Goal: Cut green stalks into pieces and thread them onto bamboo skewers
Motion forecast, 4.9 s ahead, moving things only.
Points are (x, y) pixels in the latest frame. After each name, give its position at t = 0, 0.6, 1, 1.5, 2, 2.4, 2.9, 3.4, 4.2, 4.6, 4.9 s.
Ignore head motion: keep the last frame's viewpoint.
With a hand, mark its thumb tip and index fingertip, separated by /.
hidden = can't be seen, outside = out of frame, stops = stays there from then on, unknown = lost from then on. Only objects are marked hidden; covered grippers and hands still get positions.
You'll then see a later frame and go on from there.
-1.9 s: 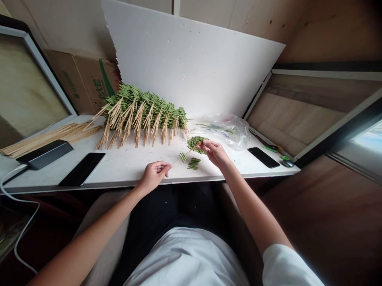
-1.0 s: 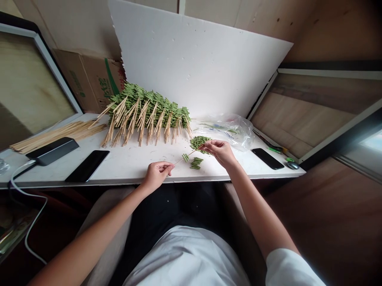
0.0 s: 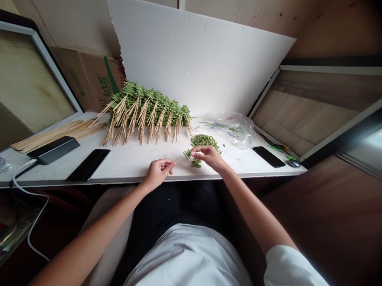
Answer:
green stalk piece: hidden hidden (198, 157) (198, 156) (209, 138) (207, 139) (205, 141) stops
right hand: (192, 153)/(191, 153) (199, 158)/(198, 158) (198, 156)/(198, 156) (198, 155)/(197, 155) (210, 141)/(209, 138) (209, 139)/(206, 140) (208, 140)/(205, 140) (208, 140)/(205, 141) (207, 140)/(205, 141) (205, 139)/(204, 142) (203, 140)/(201, 142)

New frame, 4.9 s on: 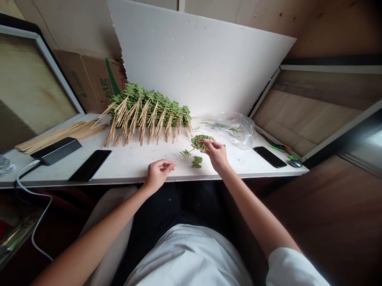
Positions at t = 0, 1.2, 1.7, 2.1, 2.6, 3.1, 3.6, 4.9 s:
green stalk piece: (202, 142) (190, 149) hidden hidden hidden hidden hidden hidden
green stalk piece: hidden hidden (197, 158) (203, 146) (207, 142) stops
right hand: (203, 141)/(201, 143) (200, 157)/(198, 158) (199, 157)/(197, 157) (201, 147)/(201, 147) (209, 139)/(206, 141) (208, 140)/(204, 141) (208, 140)/(205, 141) (206, 143)/(208, 142)

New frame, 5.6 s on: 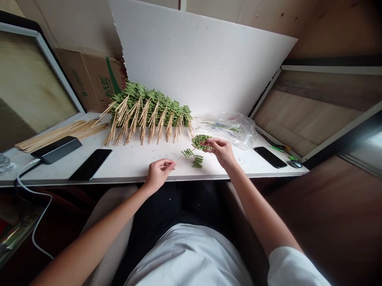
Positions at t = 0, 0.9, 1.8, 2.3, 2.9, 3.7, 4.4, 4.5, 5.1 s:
green stalk piece: (206, 143) (191, 151) hidden hidden hidden hidden hidden hidden hidden
green stalk piece: hidden hidden (200, 157) (213, 139) (207, 139) (204, 143) (197, 144) (196, 144) hidden
right hand: (208, 140)/(206, 142) (192, 150)/(192, 152) (201, 154)/(200, 156) (213, 139)/(212, 140) (208, 139)/(206, 138) (208, 140)/(206, 140) (205, 140)/(202, 141) (203, 142)/(201, 142) (198, 145)/(197, 146)

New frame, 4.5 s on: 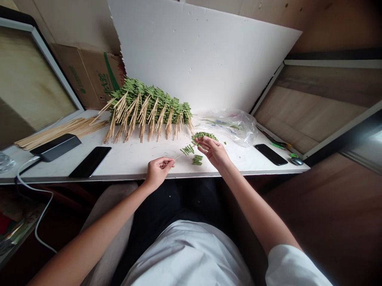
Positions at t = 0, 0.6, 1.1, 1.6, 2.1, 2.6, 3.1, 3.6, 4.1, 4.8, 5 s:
green stalk piece: hidden hidden (207, 133) (205, 134) (204, 136) (203, 139) (192, 147) hidden hidden hidden hidden
green stalk piece: hidden hidden hidden hidden hidden hidden hidden (199, 156) (202, 146) (209, 138) (204, 138)
right hand: (203, 139)/(200, 139) (198, 142)/(196, 143) (209, 135)/(207, 135) (208, 135)/(206, 136) (208, 136)/(206, 136) (206, 137)/(204, 138) (193, 145)/(192, 146) (200, 155)/(199, 156) (200, 146)/(202, 146) (210, 137)/(206, 141) (210, 137)/(205, 138)

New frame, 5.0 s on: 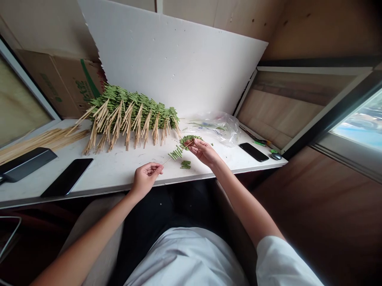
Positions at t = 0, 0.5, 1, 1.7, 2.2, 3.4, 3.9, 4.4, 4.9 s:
green stalk piece: hidden hidden hidden hidden hidden hidden (186, 161) (191, 145) (193, 140)
right hand: (194, 140)/(191, 142) (193, 140)/(190, 141) (193, 141)/(190, 141) (191, 142)/(191, 143) (193, 140)/(191, 141) (185, 149)/(184, 149) (185, 163)/(186, 162) (192, 145)/(191, 144) (194, 139)/(190, 141)

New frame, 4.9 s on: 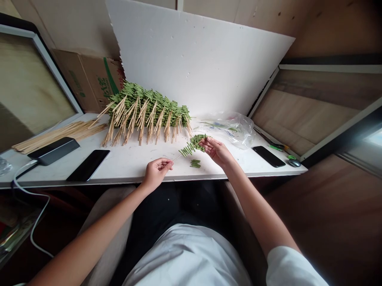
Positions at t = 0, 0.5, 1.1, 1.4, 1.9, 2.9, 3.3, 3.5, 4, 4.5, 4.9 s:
green stalk piece: (205, 139) (203, 141) (202, 142) (203, 144) (196, 145) hidden hidden hidden hidden hidden hidden
green stalk piece: hidden hidden hidden hidden hidden (195, 161) (206, 140) (205, 140) (203, 142) stops
right hand: (207, 138)/(203, 140) (206, 139)/(203, 140) (206, 139)/(204, 140) (206, 141)/(205, 142) (201, 143)/(199, 146) (195, 159)/(197, 157) (208, 139)/(204, 142) (208, 139)/(204, 141) (206, 141)/(204, 142) stops

